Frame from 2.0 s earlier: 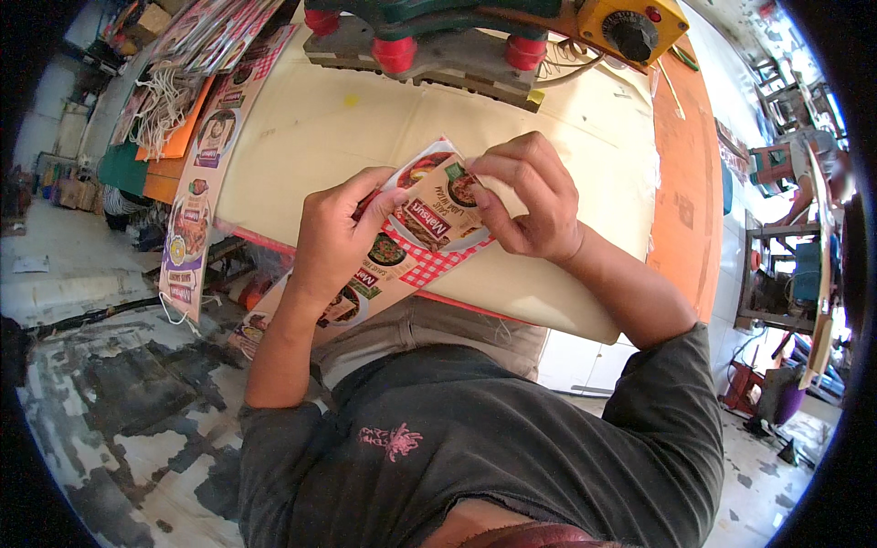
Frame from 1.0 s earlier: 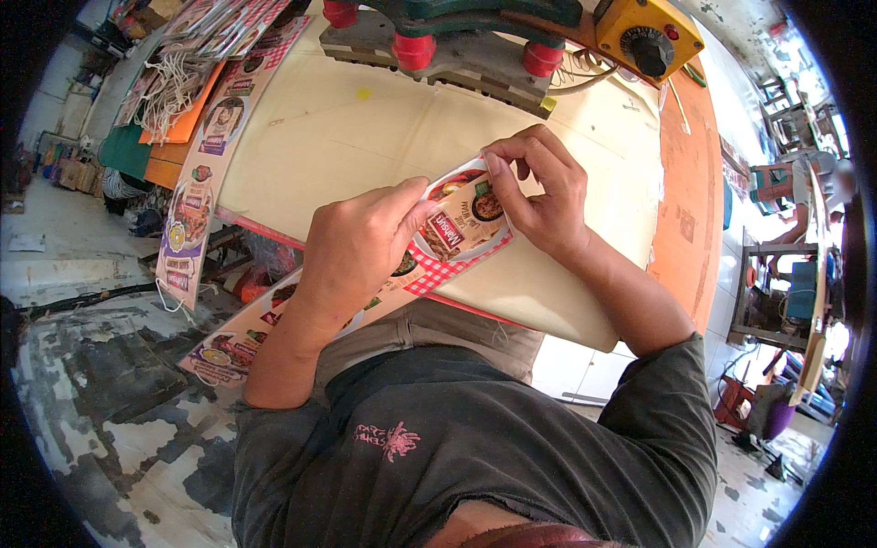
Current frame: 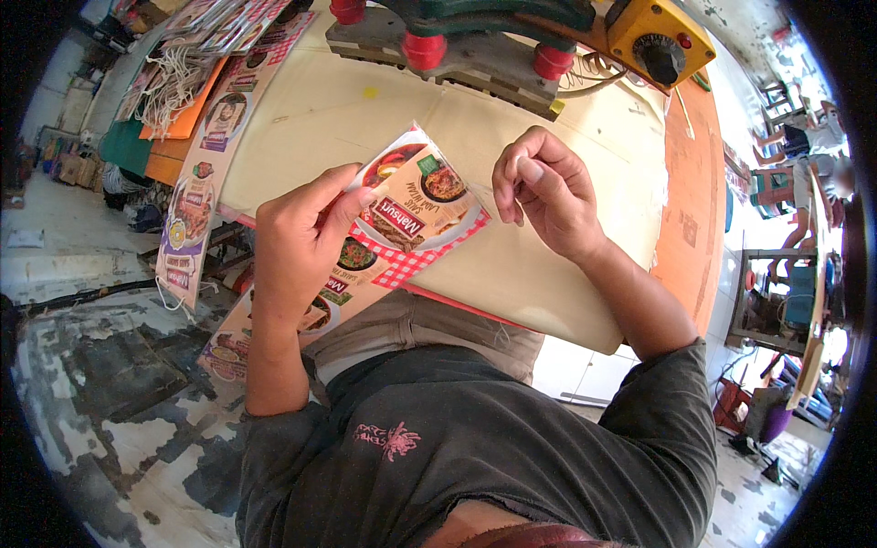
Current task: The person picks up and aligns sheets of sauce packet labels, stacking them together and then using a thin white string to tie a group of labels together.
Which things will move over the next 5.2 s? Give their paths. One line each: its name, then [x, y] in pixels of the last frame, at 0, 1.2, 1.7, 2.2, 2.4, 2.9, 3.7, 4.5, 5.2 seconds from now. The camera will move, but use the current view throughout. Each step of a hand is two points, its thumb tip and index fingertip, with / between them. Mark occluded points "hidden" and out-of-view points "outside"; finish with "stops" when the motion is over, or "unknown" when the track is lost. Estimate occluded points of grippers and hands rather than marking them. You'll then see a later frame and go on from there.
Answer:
long peach Mahsuri sauce label strip with white string loop: [354, 271] [339, 271] [366, 278] [197, 232] [126, 289] [203, 198] [243, 194] [246, 223] [261, 249]
left hand: [367, 191]/[355, 171] [345, 184]/[339, 171] [392, 200]/[383, 183] [118, 173]/[119, 163] unknown
right hand: [526, 158]/[516, 168] [496, 186]/[472, 203] [483, 200]/[453, 172] [499, 173]/[452, 194] [488, 190]/[447, 199] [532, 160]/[452, 214] [483, 197]/[465, 210] [487, 240]/[427, 182] [486, 183]/[454, 182]

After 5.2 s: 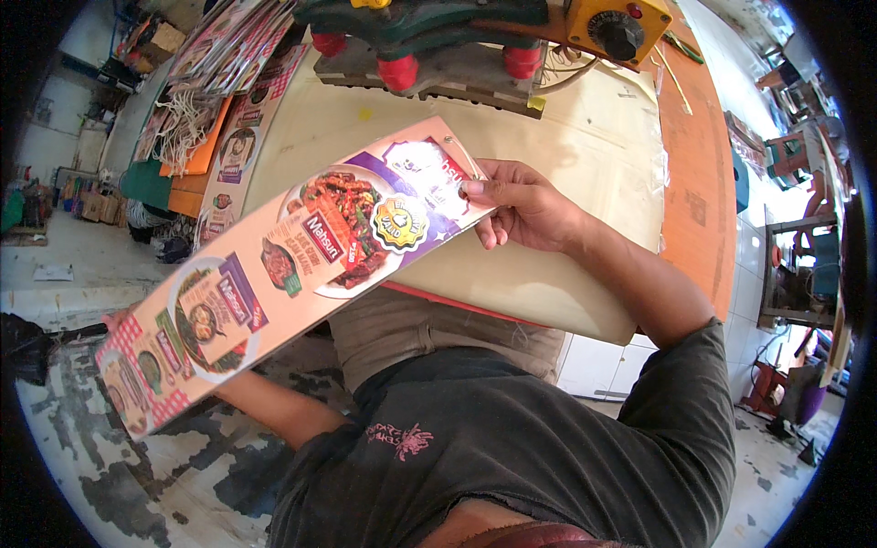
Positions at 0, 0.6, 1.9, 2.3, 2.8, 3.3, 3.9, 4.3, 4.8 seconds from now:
long peach Mahsuri sauce label strip with white string loop: [278, 266] [337, 274] [386, 287] [380, 289] [374, 290] [369, 291] [375, 285] stops
left hand: [133, 375]/[117, 338] [174, 430]/[198, 445] [244, 453]/[302, 467] [250, 459]/[298, 472] [262, 457]/[292, 471] [257, 458]/[284, 473] [242, 441]/[290, 457] [258, 446]/[288, 462] [252, 440]/[284, 455]
right hand: [476, 188]/[450, 191] [474, 190]/[470, 144] stops

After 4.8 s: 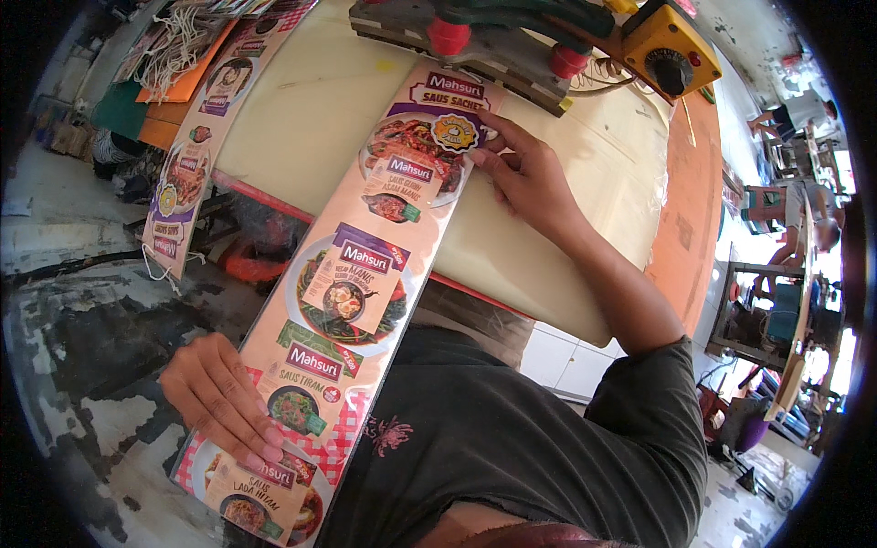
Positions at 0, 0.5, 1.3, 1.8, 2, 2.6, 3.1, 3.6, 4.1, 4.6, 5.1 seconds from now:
left hand: [214, 438]/[252, 454] [223, 443]/[252, 464] [215, 446]/[248, 462] [217, 447]/[250, 465] [211, 445]/[251, 463] [195, 435]/[247, 455] [224, 437]/[245, 457] [221, 434]/[243, 453] [215, 426]/[242, 449] stops
right hand: [477, 157]/[483, 120] [479, 158]/[483, 117] [477, 158]/[481, 117] [477, 157]/[483, 114] [479, 158]/[483, 115] [477, 158]/[481, 115] [474, 161]/[478, 120] [472, 172]/[466, 133] stops

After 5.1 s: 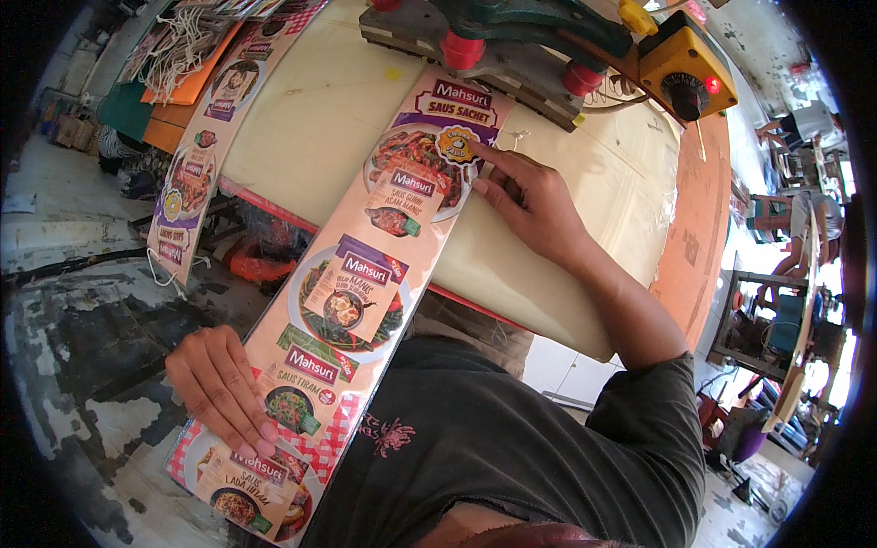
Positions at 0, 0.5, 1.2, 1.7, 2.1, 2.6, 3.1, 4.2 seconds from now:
long peach Mahsuri sauce label strip with white string loop: [370, 263] [368, 264] [368, 263] [368, 263] [368, 262] [362, 265] [369, 259] [274, 226]
left hand: [221, 428]/[246, 446] [220, 431]/[249, 449] [216, 428]/[248, 447] [223, 428]/[246, 446] [216, 426]/[247, 446] [216, 431]/[245, 449] [228, 423]/[250, 439] [111, 306]/[112, 304]

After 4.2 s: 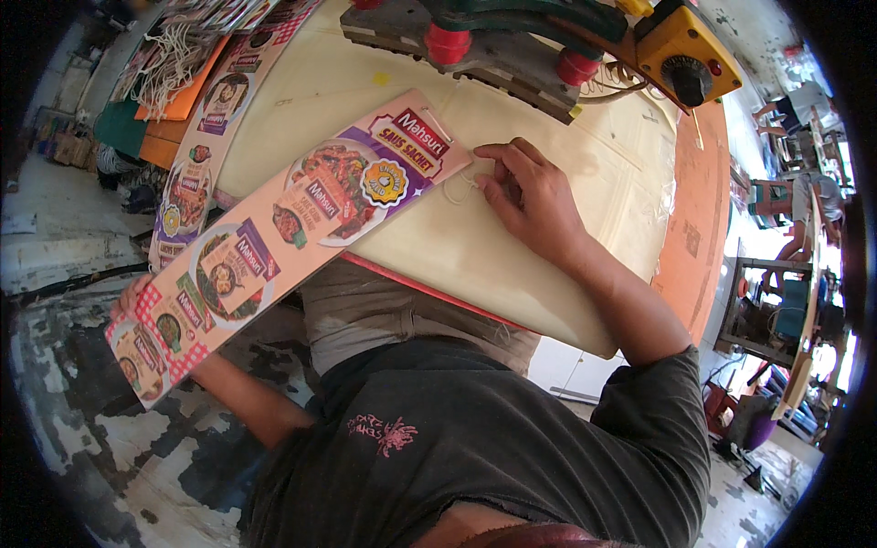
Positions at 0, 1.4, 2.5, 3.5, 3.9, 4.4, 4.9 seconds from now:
long peach Mahsuri sauce label strip with white string loop: [274, 236] [254, 184] [262, 220] [267, 218] [264, 223] [252, 219] [247, 214]
left hand: [117, 322]/[118, 320] [209, 242]/[205, 210] [191, 263]/[183, 229] [197, 261]/[174, 230] [189, 269]/[166, 240] [182, 263]/[176, 233] [188, 255]/[185, 226]
right hand: [489, 183]/[486, 157] [492, 190]/[484, 165] [507, 161]/[498, 165] [497, 170]/[502, 170] [499, 167]/[503, 169] [492, 174]/[490, 184] [500, 175]/[488, 182]

